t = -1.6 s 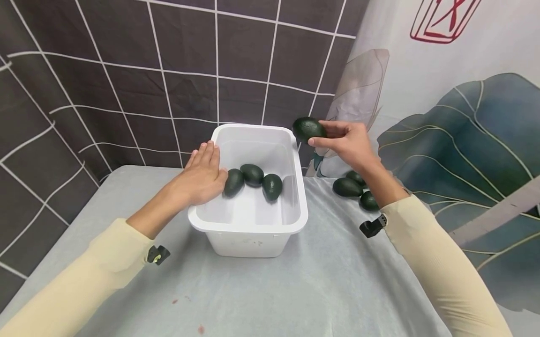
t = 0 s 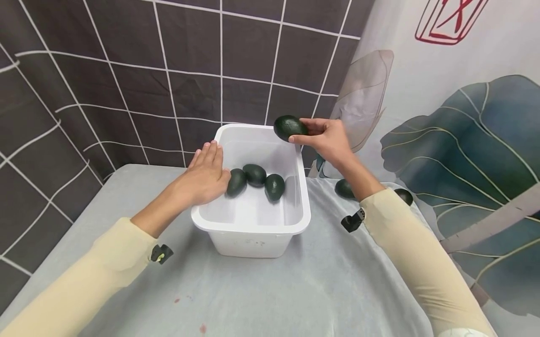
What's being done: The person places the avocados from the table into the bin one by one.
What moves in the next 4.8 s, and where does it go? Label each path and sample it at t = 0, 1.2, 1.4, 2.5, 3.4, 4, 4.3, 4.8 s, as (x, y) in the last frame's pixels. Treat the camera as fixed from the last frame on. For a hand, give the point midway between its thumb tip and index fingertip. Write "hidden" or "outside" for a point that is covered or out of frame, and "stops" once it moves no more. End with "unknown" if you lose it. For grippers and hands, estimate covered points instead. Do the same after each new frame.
dark green avocado: (289, 128) (272, 166) stops
right hand: (298, 129) (288, 132) (288, 134) (299, 137) (306, 146) (318, 146) (323, 149) (328, 155)

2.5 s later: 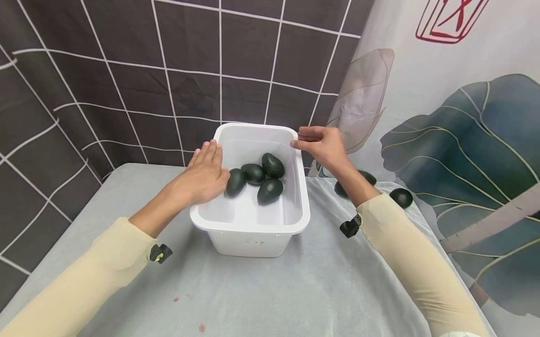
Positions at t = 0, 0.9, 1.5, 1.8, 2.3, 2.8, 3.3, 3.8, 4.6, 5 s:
right hand: (299, 136) (306, 145) (318, 145) (323, 148) (328, 155) (333, 159) (339, 165) (348, 171) (360, 178) (362, 181)

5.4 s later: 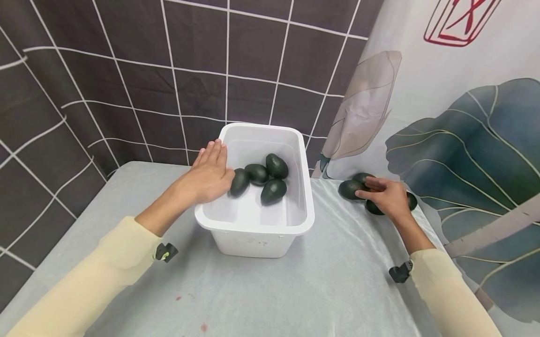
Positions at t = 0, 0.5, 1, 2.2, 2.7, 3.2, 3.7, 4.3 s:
dark green avocado: (352, 190) (352, 189) (353, 189) (352, 177) (352, 168) (351, 161) (348, 155) (343, 147)
right hand: (365, 185) (363, 189) (363, 190) (366, 177) (367, 168) (367, 161) (364, 154) (358, 146)

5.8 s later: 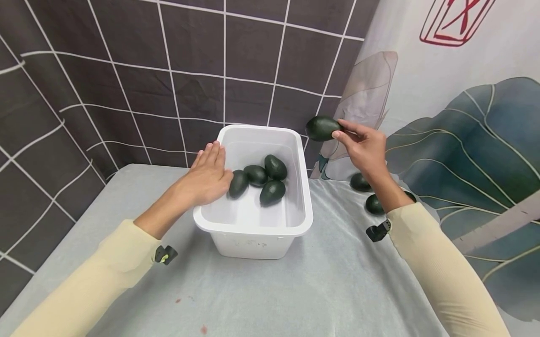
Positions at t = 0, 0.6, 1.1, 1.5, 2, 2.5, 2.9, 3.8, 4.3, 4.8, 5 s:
dark green avocado: (322, 128) (313, 128) (301, 129) (293, 131) (282, 146) (271, 222) stops
right hand: (340, 125) (329, 124) (318, 126) (308, 126) (303, 125) (303, 130) (310, 134) (321, 149) (326, 155) (330, 161) (335, 163)

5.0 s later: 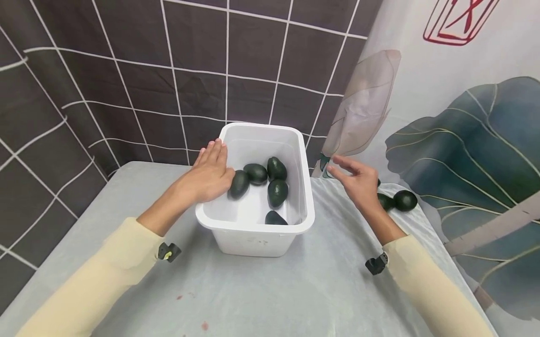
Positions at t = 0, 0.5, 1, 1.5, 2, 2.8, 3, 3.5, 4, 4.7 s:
right hand: (336, 162) (346, 170) (356, 175) (366, 179) (374, 183) (386, 190) (386, 193) (386, 199) (391, 204) (385, 196)

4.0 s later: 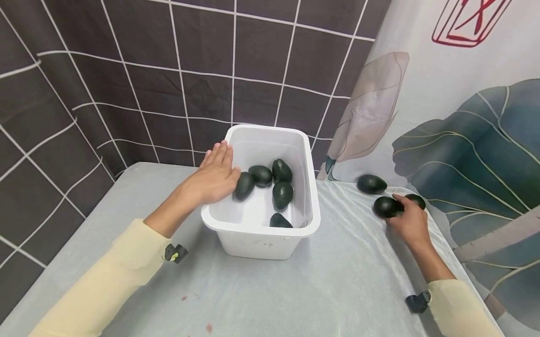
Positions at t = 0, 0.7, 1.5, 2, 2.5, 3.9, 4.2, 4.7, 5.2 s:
dark green avocado: (388, 207) (386, 201) (385, 201) (383, 198) (379, 194) (365, 180) (360, 178) (353, 174) (351, 163)
right hand: (398, 208) (391, 200) (393, 199) (391, 196) (387, 192) (369, 178) (365, 176) (358, 172) (355, 162)

